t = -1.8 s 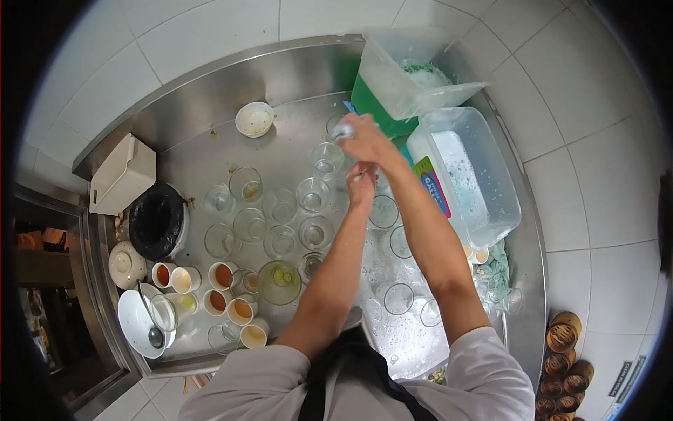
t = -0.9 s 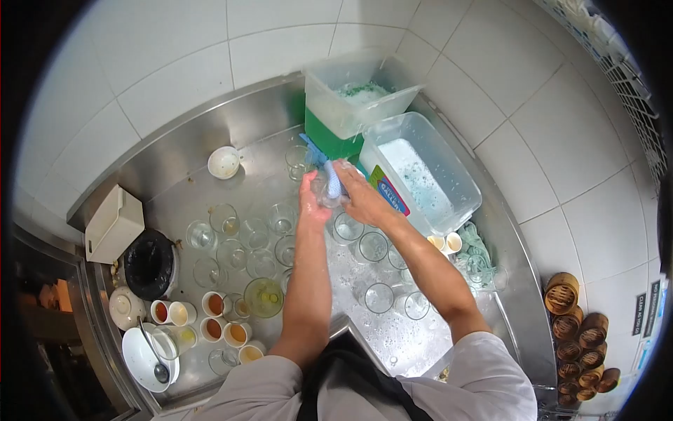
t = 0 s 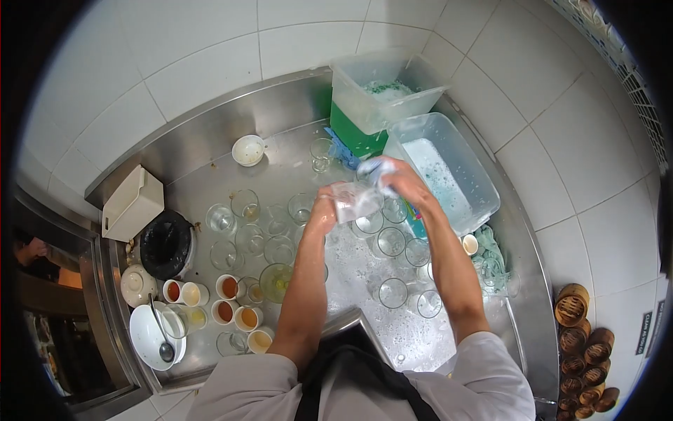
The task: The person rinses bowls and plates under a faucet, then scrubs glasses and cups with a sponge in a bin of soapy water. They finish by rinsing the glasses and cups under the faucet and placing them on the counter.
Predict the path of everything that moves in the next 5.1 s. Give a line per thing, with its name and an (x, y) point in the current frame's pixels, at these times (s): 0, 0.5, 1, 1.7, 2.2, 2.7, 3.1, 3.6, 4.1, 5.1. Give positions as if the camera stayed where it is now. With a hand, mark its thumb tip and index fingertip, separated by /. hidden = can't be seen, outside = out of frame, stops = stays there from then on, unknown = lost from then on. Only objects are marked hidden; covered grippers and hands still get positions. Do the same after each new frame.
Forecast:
blue sponge: (376, 171) (316, 155) (320, 172) (438, 243) (480, 315) (489, 358) (475, 338) (402, 313) (313, 274) (444, 320)
clear drinking glass: (322, 154) hidden hidden (412, 240) (465, 298) (470, 348) (430, 335) (366, 267) stops
clear drinking glass: (310, 271) (310, 271) (310, 271) (310, 271) (310, 271) (310, 271) (310, 271) (310, 271) (313, 274) (411, 300)
left hand: (353, 193)/(356, 179) (341, 199)/(335, 192) (317, 143)/(329, 149) (424, 223)/(425, 220) (482, 295)/(482, 272) (476, 357)/(487, 334) (430, 342)/(433, 324) (356, 269)/(348, 262) (303, 286)/(326, 272) (439, 313)/(423, 291)
right hand: (379, 178)/(365, 167) (322, 151)/(319, 143) (324, 177)/(316, 164) (428, 254)/(441, 225) (477, 315)/(487, 299) (483, 361)/(493, 348) (480, 332)/(478, 316) (430, 204)/(431, 195) (318, 277)/(311, 256) (438, 326)/(452, 317)

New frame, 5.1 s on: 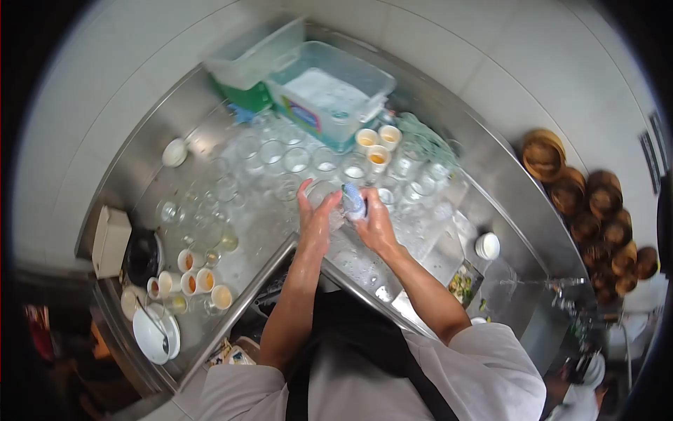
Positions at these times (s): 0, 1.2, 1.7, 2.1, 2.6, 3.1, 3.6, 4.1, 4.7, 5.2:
blue sponge: (353, 201) (393, 243) (336, 107) (217, 174) (235, 167) (264, 164) (287, 180) (259, 128) (232, 153) (213, 173)
clear drinking glass: (325, 200) (379, 238) (366, 243) stops
clear drinking glass: (228, 191) (228, 191) (228, 191) (228, 191) (239, 187) (248, 177) (272, 190) (247, 194) hidden hidden
clear drinking glass: (218, 170) (218, 170) (218, 170) (218, 170) (218, 170) (218, 170) (218, 170) (218, 170) (245, 180) (239, 167)
left hand: (332, 191)/(318, 181) (369, 239)/(375, 225) (348, 238)/(350, 229) (233, 207)/(248, 190) (219, 179)/(238, 171) (228, 169)/(242, 159) (273, 193)/(256, 166) (245, 197)/(235, 182) (218, 186)/(229, 175) (208, 165)/(220, 152)
right hand: (351, 210)/(360, 195) (390, 232)/(393, 226) (332, 107)/(328, 95) (228, 167)/(217, 161) (241, 182)/(230, 175) (260, 171)/(255, 159) (288, 183)/(285, 164) (247, 132)/(255, 123) (235, 181)/(236, 178) (218, 166)/(205, 163)

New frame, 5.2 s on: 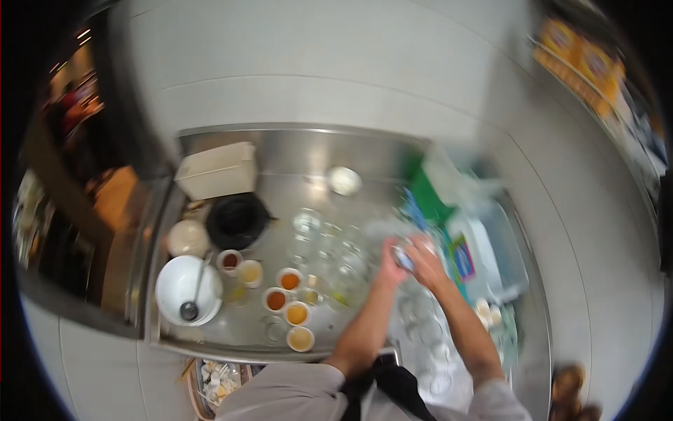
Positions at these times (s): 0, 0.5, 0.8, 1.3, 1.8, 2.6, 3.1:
blue sponge: (403, 257) (447, 253) (431, 284) (423, 298) (498, 256) (371, 314) outside
clear drinking glass: (397, 256) (418, 254) (414, 276) (391, 305) (382, 315) (392, 303) (392, 303)
glass with lime dregs: (342, 292) (342, 292) (342, 292) (342, 292) (342, 292) (355, 298) (513, 407)
left hand: (388, 237)/(402, 235) (427, 236)/(434, 237) (431, 255)/(423, 247) (399, 302)/(403, 287) (383, 313)/(386, 297) (343, 298)/(360, 287) outside/(521, 412)
right hand: (410, 256)/(405, 244) (443, 259)/(447, 245) (439, 280)/(442, 276) (420, 304)/(420, 288) (491, 252)/(499, 250) (376, 327)/(378, 305) outside

